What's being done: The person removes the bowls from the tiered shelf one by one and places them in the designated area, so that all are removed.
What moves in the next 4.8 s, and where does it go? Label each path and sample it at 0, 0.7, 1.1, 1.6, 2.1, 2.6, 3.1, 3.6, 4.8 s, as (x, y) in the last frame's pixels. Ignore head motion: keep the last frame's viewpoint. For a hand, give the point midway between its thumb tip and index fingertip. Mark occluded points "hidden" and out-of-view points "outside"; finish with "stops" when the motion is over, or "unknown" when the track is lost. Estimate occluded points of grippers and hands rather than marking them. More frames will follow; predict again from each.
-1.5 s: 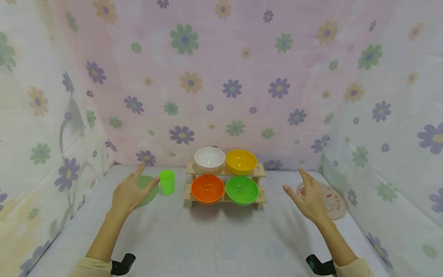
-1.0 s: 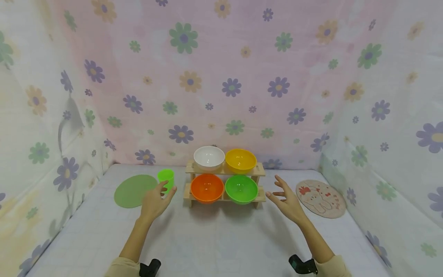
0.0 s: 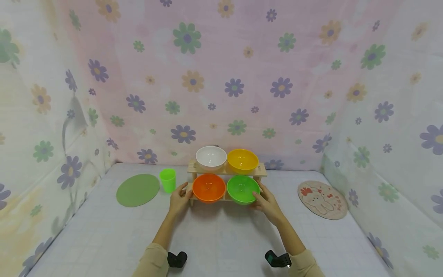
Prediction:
green bowl: (244, 189) (246, 198) (240, 212) (219, 225) (202, 232) (197, 237) stops
orange bowl: (209, 189) (209, 189) (209, 189) (209, 189) (209, 189) (209, 189) (209, 189) (209, 189) (218, 195)
right hand: (259, 187) (261, 195) (255, 209) (234, 219) (217, 225) (211, 229) (228, 207) (230, 187) (233, 191)

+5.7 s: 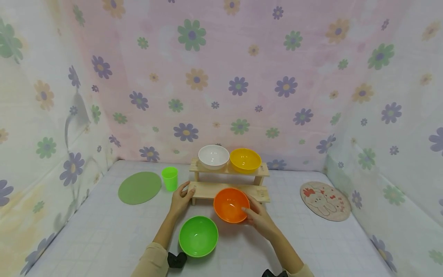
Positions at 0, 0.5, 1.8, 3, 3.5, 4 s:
orange bowl: (232, 205) (237, 215) (238, 236) stops
right hand: (246, 201) (251, 211) (250, 228) (260, 199) (263, 170) (263, 160)

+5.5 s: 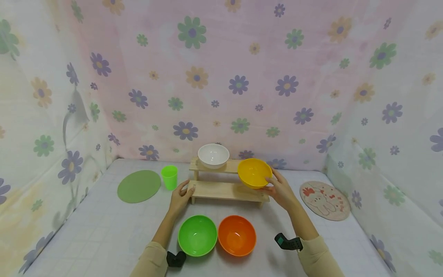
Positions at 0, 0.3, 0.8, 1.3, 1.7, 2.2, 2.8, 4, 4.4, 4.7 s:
yellow bowl: (255, 173) (257, 181) (263, 196) (270, 212) (276, 223) (280, 233) (278, 238) (272, 242) stops
right hand: (271, 171) (274, 179) (278, 193) (282, 207) (288, 216) (293, 224) (291, 229) (288, 200) (268, 179) (252, 164)

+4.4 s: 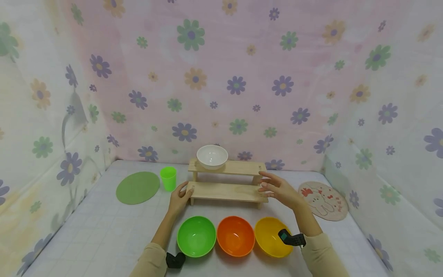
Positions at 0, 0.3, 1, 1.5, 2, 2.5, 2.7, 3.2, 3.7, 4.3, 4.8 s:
white bowl: (212, 157) (212, 157) (212, 157) (212, 157) (214, 162) (228, 168) (233, 173) (251, 180) (268, 191) (285, 200) (299, 211)
right hand: (266, 179) (251, 165) (231, 156) (226, 155) (229, 160) (242, 165) (249, 169) (266, 176) (284, 187) (302, 196) (316, 207)

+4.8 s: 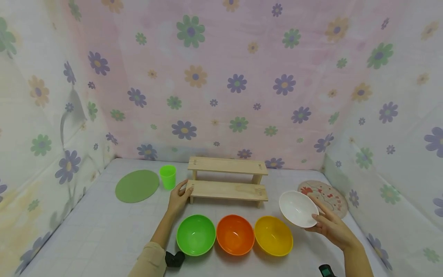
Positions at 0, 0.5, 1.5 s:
white bowl: (299, 209) (309, 221) (311, 236)
right hand: (316, 206) (327, 217) (329, 233)

